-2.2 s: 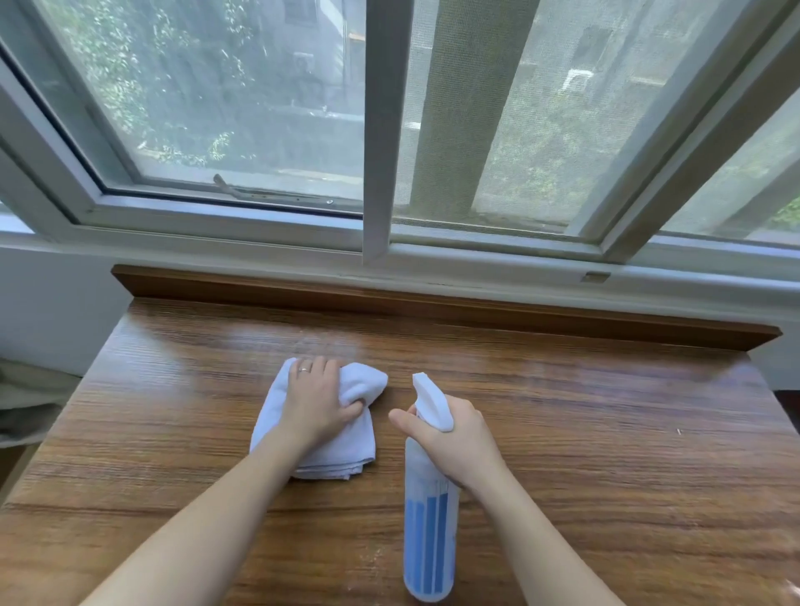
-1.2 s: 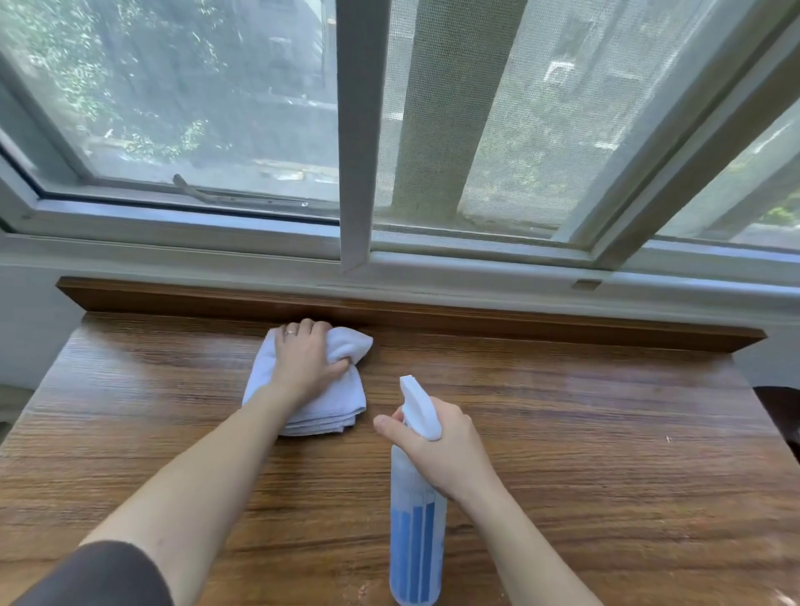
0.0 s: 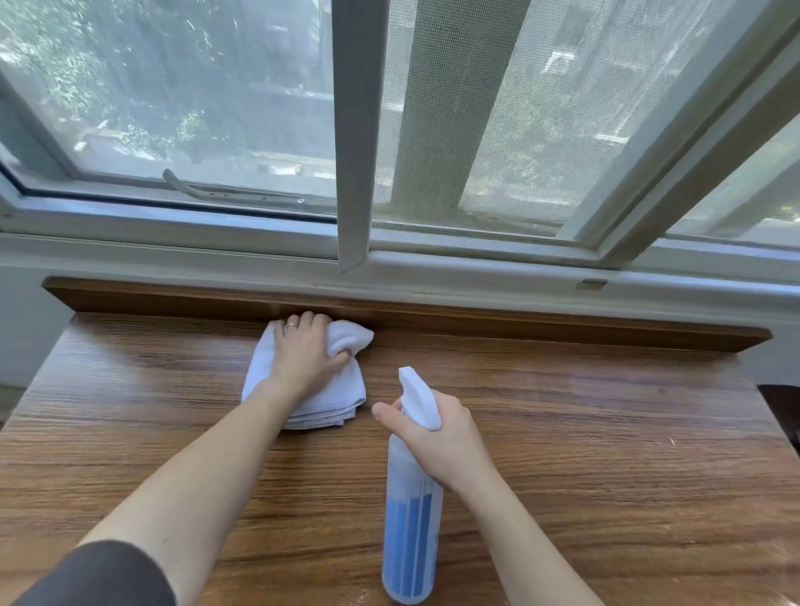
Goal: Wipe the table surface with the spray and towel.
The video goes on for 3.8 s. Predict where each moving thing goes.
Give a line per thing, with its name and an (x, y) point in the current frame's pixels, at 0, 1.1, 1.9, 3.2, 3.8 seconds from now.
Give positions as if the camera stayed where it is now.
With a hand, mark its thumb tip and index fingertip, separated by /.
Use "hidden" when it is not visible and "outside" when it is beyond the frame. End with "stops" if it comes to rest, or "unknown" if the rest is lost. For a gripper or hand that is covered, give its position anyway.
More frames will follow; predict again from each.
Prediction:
folded white towel: (306, 374) (285, 481) (341, 393) (346, 389) (331, 432)
spray bottle with blue liquid: (414, 489) (435, 561) (456, 510) (461, 525) (463, 536)
left hand: (346, 357)/(320, 340) (332, 455)/(312, 429) (379, 372)/(356, 356) (383, 369)/(359, 346) (377, 421)/(346, 398)
right hand: (375, 403)/(396, 424) (392, 456)/(436, 484) (416, 427)/(445, 453) (421, 430)/(441, 456) (422, 439)/(443, 460)

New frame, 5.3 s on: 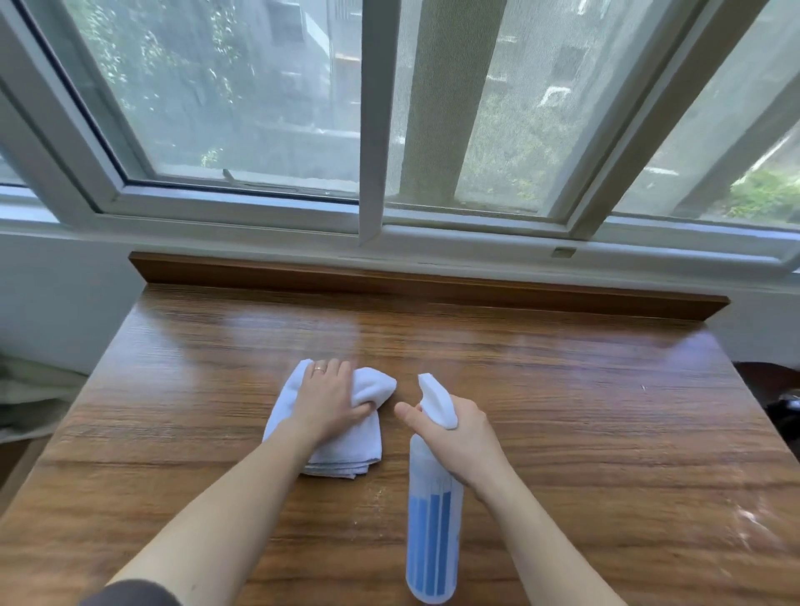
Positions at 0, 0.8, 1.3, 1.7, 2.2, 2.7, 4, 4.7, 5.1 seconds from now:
folded white towel: (329, 419) (303, 447) (304, 448) (359, 431) (346, 462) (330, 525) (335, 533) (352, 454) (351, 544)
spray bottle with blue liquid: (435, 492) outside outside (454, 592) (461, 568) (444, 586) (474, 559) (495, 552) (503, 534)
left hand: (372, 402)/(343, 386) (345, 418)/(318, 401) (348, 419)/(322, 401) (402, 406)/(372, 387) (390, 450)/(363, 431) (381, 498)/(354, 473) (384, 501)/(356, 483) (394, 436)/(362, 422) (400, 518)/(376, 490)
right hand: (398, 403)/(424, 429) (388, 516)/(434, 542) (397, 522)/(438, 545) (407, 495)/(439, 520) (420, 471)/(450, 499) (404, 485)/(428, 506) (428, 466)/(449, 488) (449, 462)/(470, 484) (456, 445)/(479, 470)

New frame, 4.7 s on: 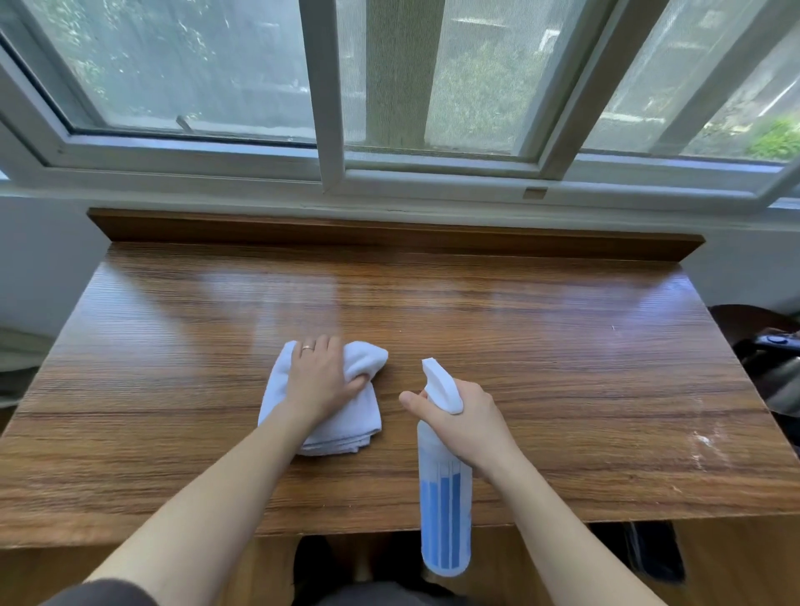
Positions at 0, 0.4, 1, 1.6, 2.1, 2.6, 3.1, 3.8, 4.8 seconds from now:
folded white towel: (322, 397) (321, 476) (333, 382) (324, 396) (341, 366) (355, 296) (358, 316) (361, 350) (371, 319)
spray bottle with blue liquid: (445, 470) (452, 454) (470, 453) (475, 442) (460, 395) (463, 353) (466, 352) (461, 356) (465, 338)
left hand: (362, 379)/(332, 368) (367, 452)/(346, 429) (372, 357)/(341, 350) (362, 369)/(336, 356) (378, 344)/(353, 334) (388, 279)/(363, 268) (395, 303)/(371, 292) (400, 334)/(378, 319) (407, 307)/(388, 293)
right hand: (402, 392)/(425, 413) (409, 376)/(433, 399) (418, 382)/(456, 400) (420, 377)/(462, 388) (419, 331)/(442, 351) (429, 295)/(445, 315) (436, 293)/(451, 313) (428, 297)/(444, 318) (434, 285)/(452, 303)

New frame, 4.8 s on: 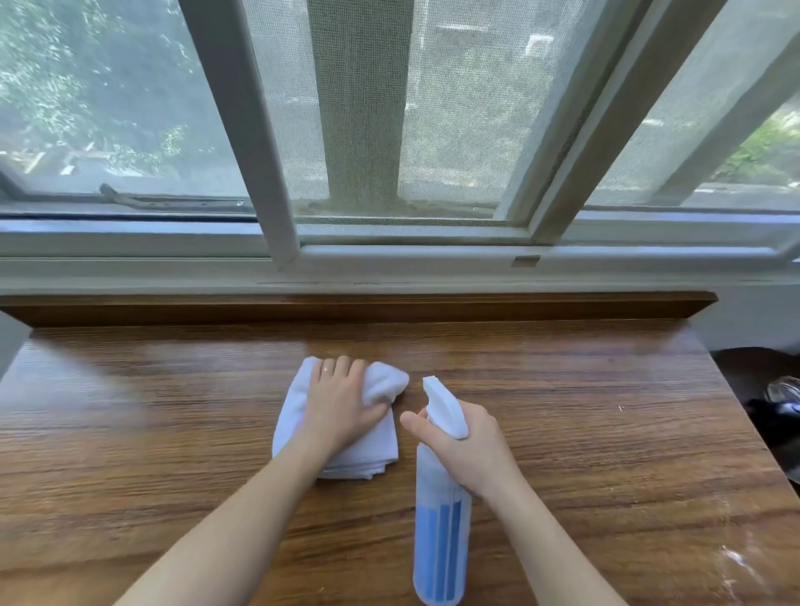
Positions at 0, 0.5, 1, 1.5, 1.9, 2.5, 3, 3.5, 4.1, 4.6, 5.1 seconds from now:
folded white towel: (338, 417) (343, 405) (347, 370) (337, 445) (330, 508) (331, 453) (317, 563) outside (316, 567) outside outside
spray bottle with blue liquid: (442, 494) (437, 486) (449, 484) (454, 535) (462, 582) outside outside outside outside outside outside
left hand: (380, 402)/(359, 380) (384, 377)/(361, 369) (384, 352)/(363, 330) (380, 436)/(359, 404) (374, 492)/(359, 456) (372, 435)/(351, 401) (364, 546)/(339, 515) outside/(349, 589) (366, 546)/(335, 510) outside (359, 576)/(328, 552)
right hand: (403, 415)/(425, 436) (399, 411)/(417, 430) (410, 403)/(431, 426) (411, 442)/(433, 461) (416, 481)/(436, 499) (436, 520)/(459, 536) (407, 593)/(435, 600) outside outside outside outside

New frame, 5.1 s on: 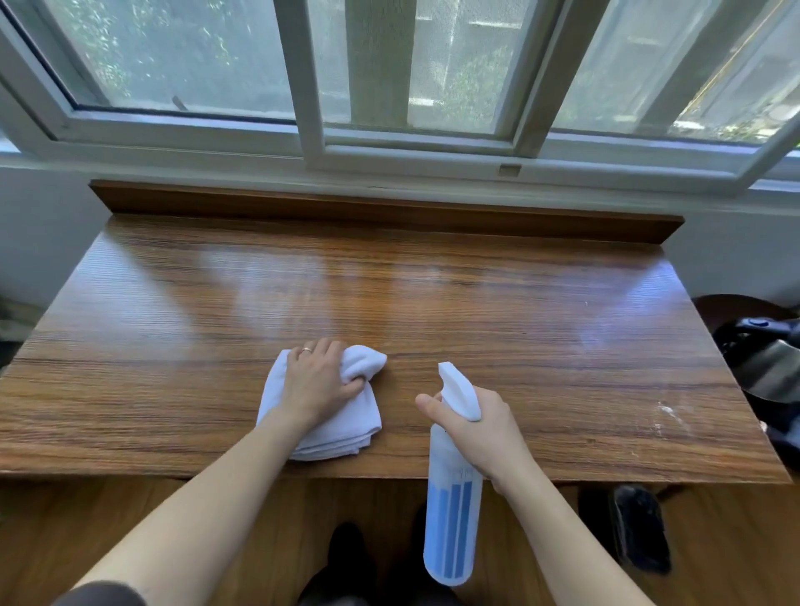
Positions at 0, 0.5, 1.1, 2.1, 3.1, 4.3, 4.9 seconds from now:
folded white towel: (321, 402) (328, 379) (321, 462) (335, 462) (392, 392) (389, 390) (399, 447)
spray bottle with blue liquid: (454, 476) (452, 498) (480, 549) (497, 534) (509, 479) (512, 462) (529, 474)
left hand: (358, 380)/(335, 368) (365, 362)/(344, 346) (368, 443)/(348, 419) (382, 441)/(362, 416) (433, 384)/(411, 363) (435, 385)/(405, 363) (450, 430)/(422, 407)
right hand: (420, 395)/(436, 416) (426, 415)/(440, 433) (436, 462)/(460, 484) (450, 457)/(469, 473) (472, 407)/(488, 423) (475, 390)/(490, 409) (485, 404)/(499, 419)

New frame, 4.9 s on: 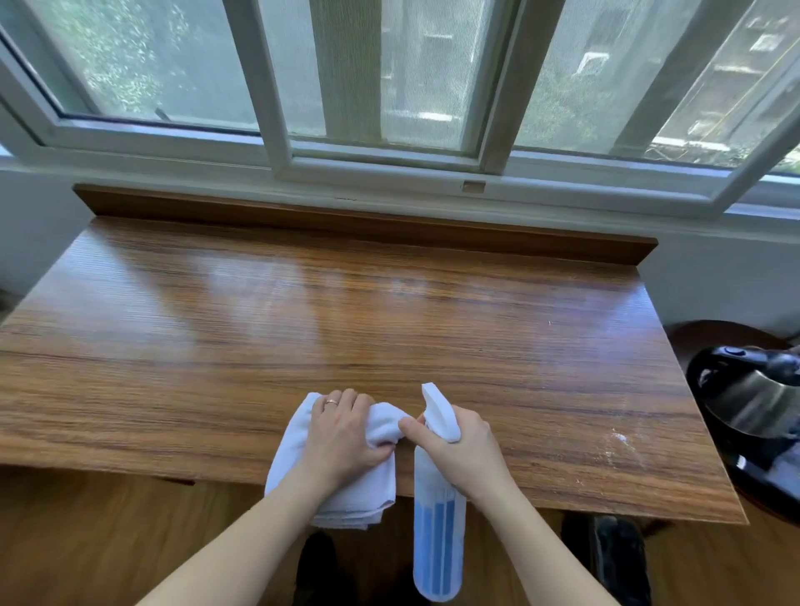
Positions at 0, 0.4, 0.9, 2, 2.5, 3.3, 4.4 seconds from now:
folded white towel: (334, 459) (348, 394) (342, 445) (356, 343) (347, 375) (362, 305) (363, 295)
spray bottle with blue liquid: (439, 495) (452, 502) (456, 487) (423, 377) (431, 364) (438, 341) (439, 322)
left hand: (388, 445)/(364, 419) (395, 382)/(365, 363) (394, 438)/(373, 408) (400, 335)/(376, 320) (391, 372)/(376, 350) (401, 294)/(378, 282) (398, 287)/(379, 269)
right hand: (403, 419)/(419, 436) (413, 427)/(433, 445) (417, 410)/(434, 427) (395, 317)/(409, 333) (404, 301)/(420, 323) (414, 286)/(431, 308) (418, 270)/(430, 290)

